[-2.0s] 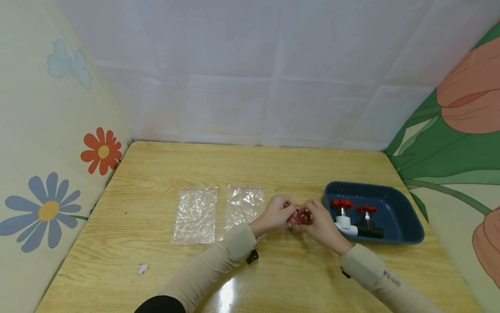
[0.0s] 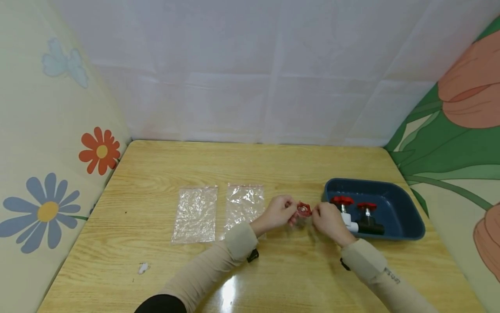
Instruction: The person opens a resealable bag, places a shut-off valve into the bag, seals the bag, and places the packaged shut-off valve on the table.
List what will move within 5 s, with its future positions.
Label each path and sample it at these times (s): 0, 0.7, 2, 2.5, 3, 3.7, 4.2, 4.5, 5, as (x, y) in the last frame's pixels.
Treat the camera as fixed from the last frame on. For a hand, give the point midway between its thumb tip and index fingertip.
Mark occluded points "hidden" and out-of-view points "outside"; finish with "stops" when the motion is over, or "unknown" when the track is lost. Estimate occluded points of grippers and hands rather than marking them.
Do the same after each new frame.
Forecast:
metal shut-off valve with red handwheel: (302, 214) (299, 214) (292, 214) stops
clear resealable plastic bag: (302, 217) (300, 212) (296, 208) stops
left hand: (301, 211) (300, 205) (297, 193) (297, 192) (296, 191) (295, 189) (295, 192) (286, 200) (289, 219)
right hand: (317, 216) (315, 211) (307, 215) (307, 212) (310, 208) (294, 209) (295, 214) stops

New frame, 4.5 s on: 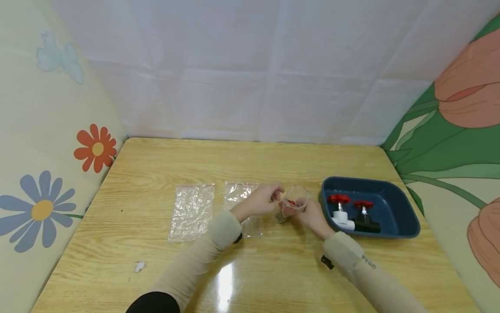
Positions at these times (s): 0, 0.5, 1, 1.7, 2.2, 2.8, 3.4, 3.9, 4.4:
left hand: (283, 199) (286, 218) (282, 216) (281, 212) (288, 210) stops

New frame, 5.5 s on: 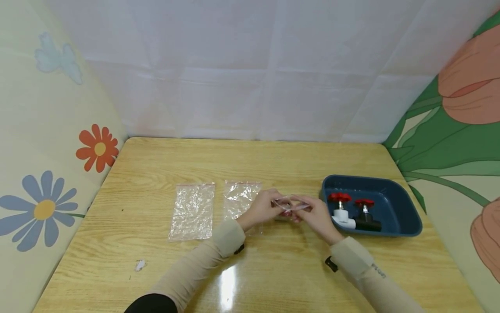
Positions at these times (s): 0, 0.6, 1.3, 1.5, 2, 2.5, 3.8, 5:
left hand: (290, 207) (289, 207) (289, 203) (288, 200) (287, 200) (283, 197) stops
right hand: (294, 205) (294, 209) (296, 206) (297, 205) (298, 202) (304, 198) (311, 202) (310, 202)

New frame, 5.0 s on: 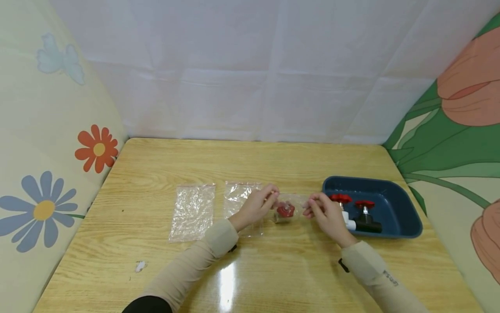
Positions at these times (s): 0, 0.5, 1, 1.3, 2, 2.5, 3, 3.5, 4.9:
left hand: (281, 198) (282, 199) (282, 199) (284, 200) (284, 199) (284, 197) (287, 198) (287, 198) (291, 199)
right hand: (311, 203) (310, 204) (309, 204) (308, 203) (306, 200) (303, 201) (302, 201) stops

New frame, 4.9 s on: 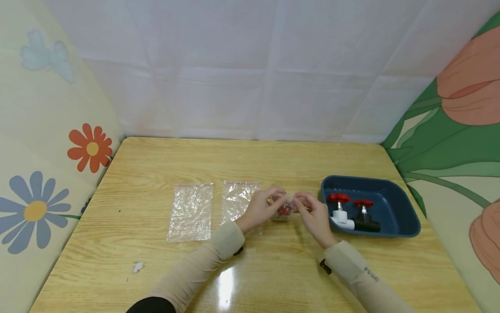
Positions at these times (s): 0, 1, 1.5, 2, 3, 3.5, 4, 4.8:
left hand: (290, 199) (290, 199) (291, 199) (290, 198) (292, 198) (287, 200) (286, 201) (276, 200)
right hand: (298, 200) (297, 201) (296, 201) (295, 199) (294, 199) (298, 201) (302, 203) (311, 208)

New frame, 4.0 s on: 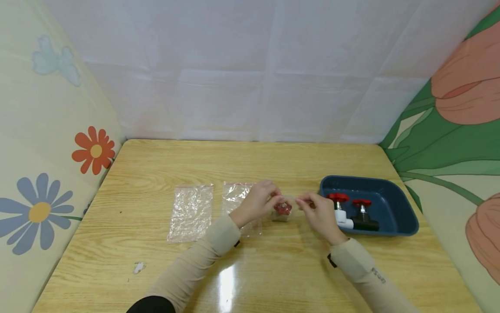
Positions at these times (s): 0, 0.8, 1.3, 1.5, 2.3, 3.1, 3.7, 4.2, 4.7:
left hand: (285, 200) (275, 199) (275, 196) (274, 195) (282, 197) (283, 193) (280, 204) (275, 203) (266, 194)
right hand: (301, 202) (309, 206) (285, 203) (283, 203) (291, 212) (293, 213) (292, 210) (290, 209) (295, 204)

